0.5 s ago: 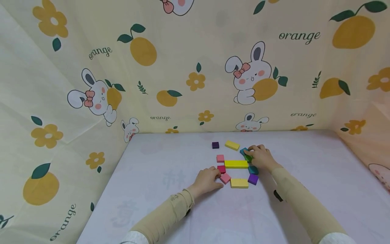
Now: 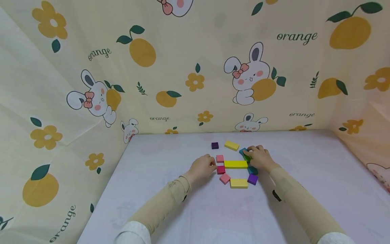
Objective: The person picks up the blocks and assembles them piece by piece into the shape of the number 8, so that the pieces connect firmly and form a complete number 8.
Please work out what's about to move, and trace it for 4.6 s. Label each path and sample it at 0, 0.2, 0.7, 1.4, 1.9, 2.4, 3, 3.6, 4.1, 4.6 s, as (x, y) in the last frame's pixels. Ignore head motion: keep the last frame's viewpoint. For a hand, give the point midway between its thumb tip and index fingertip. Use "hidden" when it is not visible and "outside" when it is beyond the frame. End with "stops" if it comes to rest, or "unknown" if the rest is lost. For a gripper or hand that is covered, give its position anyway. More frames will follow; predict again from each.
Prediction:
dark purple square block: (215, 146) (215, 146) (215, 145) (219, 147) (222, 150) stops
left hand: (219, 167) (219, 158) (221, 147) (223, 149) (224, 150) (225, 150) (225, 151) stops
right hand: (250, 155) (251, 155) (251, 155) (251, 155) (251, 155) (251, 154) (251, 154) (252, 149) (239, 149) (235, 151)

